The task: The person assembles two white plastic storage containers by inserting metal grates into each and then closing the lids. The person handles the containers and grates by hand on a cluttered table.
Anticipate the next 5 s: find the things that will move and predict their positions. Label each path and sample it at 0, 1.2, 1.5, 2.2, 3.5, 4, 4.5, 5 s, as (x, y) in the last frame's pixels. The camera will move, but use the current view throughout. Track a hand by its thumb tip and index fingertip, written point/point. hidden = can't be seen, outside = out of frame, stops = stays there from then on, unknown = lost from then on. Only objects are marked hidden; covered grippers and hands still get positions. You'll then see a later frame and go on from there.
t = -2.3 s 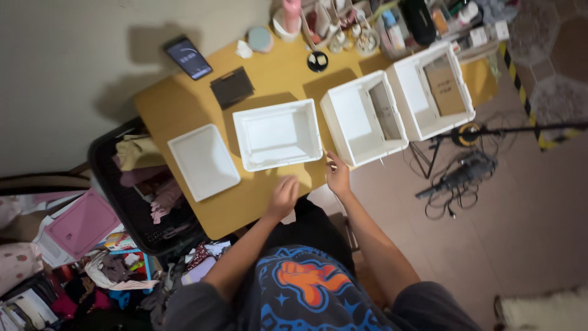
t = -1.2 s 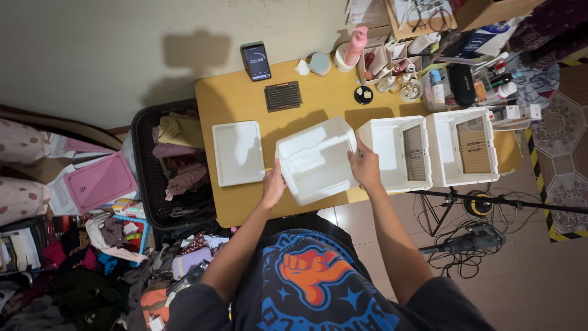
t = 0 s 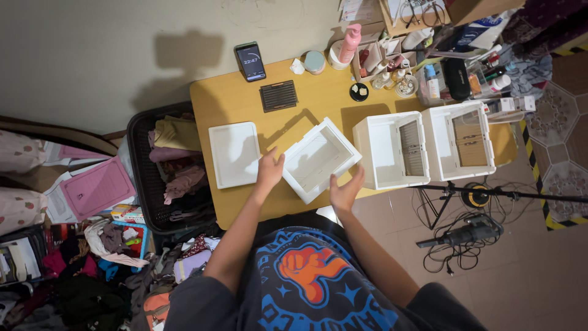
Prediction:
ribbed translucent brown grate: (278, 96) (278, 96) (278, 96) (282, 103) (298, 124) (314, 142) (308, 150) (301, 166)
left hand: (282, 158)/(276, 151) (301, 183)/(299, 181) (286, 166)/(283, 165) (271, 111)/(268, 109) (278, 141)/(271, 131) (310, 156)/(311, 149) (292, 156)/(295, 147) (284, 157)/(287, 152)
right hand: (332, 175)/(357, 164) (339, 165)/(349, 150) (334, 150)/(336, 149) (299, 105)/(302, 96) (319, 128)/(323, 110) (328, 163)/(345, 137) (329, 169)/(329, 161) (310, 171)/(310, 177)

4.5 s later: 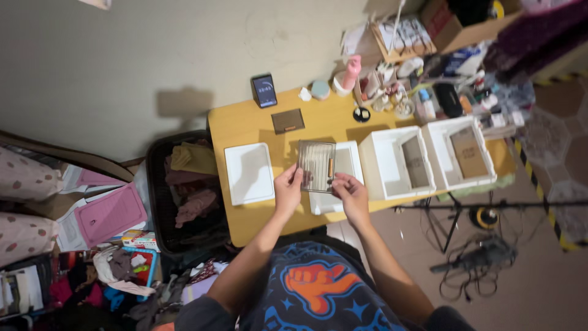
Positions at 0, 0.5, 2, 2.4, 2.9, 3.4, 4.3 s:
white plastic storage container: (336, 178) (336, 178) (335, 193) (336, 192) (342, 187) stops
ribbed translucent brown grate: (316, 166) (305, 180) (335, 169) stops
left hand: (300, 171)/(304, 162) (293, 172)/(296, 167) (307, 168)/(312, 170) (307, 169)/(312, 171) (316, 171)/(319, 172) (316, 172)/(319, 174) (316, 173)/(316, 180)
right hand: (335, 183)/(336, 176) (317, 185)/(318, 191) (348, 175)/(344, 179) (348, 176)/(345, 180) (338, 174)/(341, 175) (335, 175)/(337, 177) (335, 175)/(336, 179)

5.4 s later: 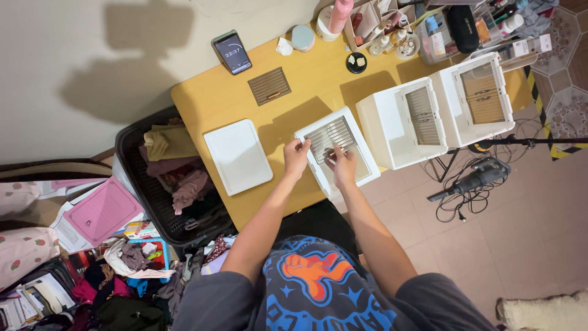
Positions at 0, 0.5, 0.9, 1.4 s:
white plastic storage container: (337, 152) (329, 154) (323, 146) (314, 145)
ribbed translucent brown grate: (331, 140) (324, 141) (322, 129) (315, 128)
left hand: (309, 141)/(308, 148) (308, 162)/(300, 153) (303, 144)/(295, 134) (294, 150)/(285, 134)
right hand: (337, 145)/(335, 147) (356, 157)/(364, 144) (348, 156)/(354, 144) (337, 163)/(340, 146)

